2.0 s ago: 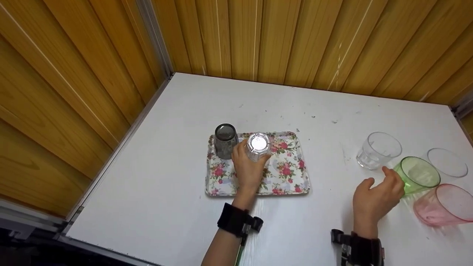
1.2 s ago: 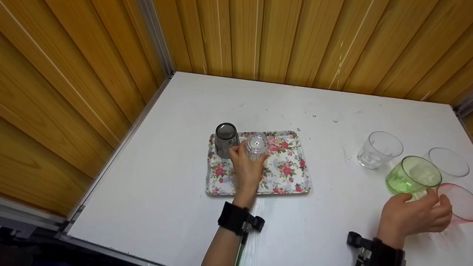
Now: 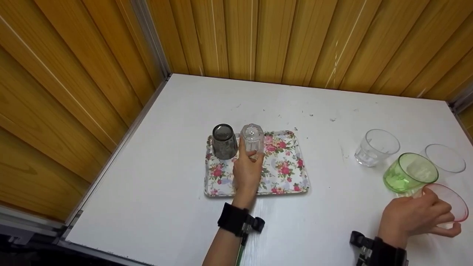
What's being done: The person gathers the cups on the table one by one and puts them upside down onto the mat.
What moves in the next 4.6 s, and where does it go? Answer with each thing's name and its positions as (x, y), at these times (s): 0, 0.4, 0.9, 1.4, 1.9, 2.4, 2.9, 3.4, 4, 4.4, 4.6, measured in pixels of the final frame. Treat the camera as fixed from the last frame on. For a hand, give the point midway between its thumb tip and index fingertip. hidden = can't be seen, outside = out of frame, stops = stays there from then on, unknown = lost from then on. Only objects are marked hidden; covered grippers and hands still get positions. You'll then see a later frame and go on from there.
pink glass: (442, 205) (437, 204) (433, 198) (426, 191) (403, 183) (369, 165) (339, 156) (315, 156) (305, 160) (302, 158) (301, 156)
left hand: (255, 145) (257, 147) (258, 146) (259, 145) (264, 145) (288, 156) (304, 167) (306, 168) (301, 166) stops
right hand: (429, 199) (424, 201) (418, 202) (415, 196) (399, 188) (370, 170) (345, 166) (326, 168) (320, 169) (321, 165) (323, 162)

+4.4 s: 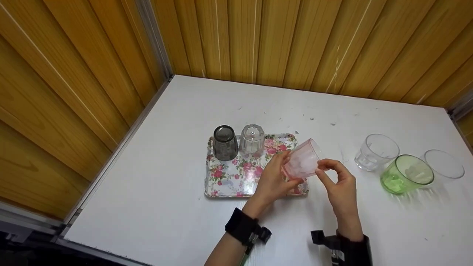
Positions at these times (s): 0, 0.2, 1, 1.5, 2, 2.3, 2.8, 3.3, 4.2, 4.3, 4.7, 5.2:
pink glass: (303, 160) (302, 158) (301, 154) (298, 151) (297, 152) (296, 152) (294, 151) (294, 152) (298, 154) stops
left hand: (300, 168) (299, 166) (296, 162) (294, 159) (293, 159) (293, 159) (291, 158) (290, 157) (294, 158) stops

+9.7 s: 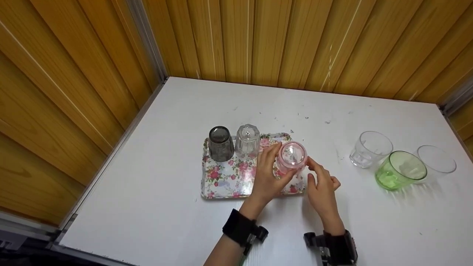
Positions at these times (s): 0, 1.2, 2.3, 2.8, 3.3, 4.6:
pink glass: (291, 157) (291, 159) (289, 161) (284, 159) (281, 158) (279, 158)
left hand: (293, 159) (295, 160) (296, 162) (291, 159) (286, 159) (286, 169)

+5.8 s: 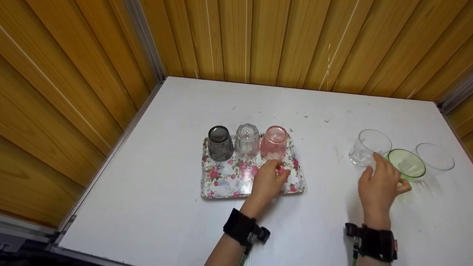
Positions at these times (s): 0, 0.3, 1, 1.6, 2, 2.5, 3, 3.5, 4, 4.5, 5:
green glass: (404, 166) (400, 166) (392, 169) (362, 163) (322, 164) (313, 164) (307, 162) (304, 160) (301, 158) stops
left hand: (290, 170) (290, 172) (290, 172) (292, 172) (303, 175) (301, 170) (297, 165) (294, 162) (293, 161) stops
right hand: (375, 164) (397, 171) (397, 175) (369, 168) (333, 168) (328, 168) (330, 166) (329, 164) (328, 165) (328, 170) (325, 171)

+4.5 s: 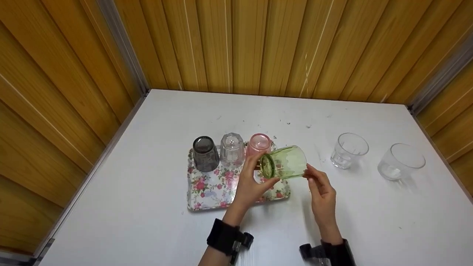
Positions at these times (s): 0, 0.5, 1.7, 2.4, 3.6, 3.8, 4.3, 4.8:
green glass: (284, 163) (281, 162) (276, 166) (273, 166) stops
right hand: (311, 174) (308, 175) (302, 179) (298, 182) (292, 185) (291, 186) stops

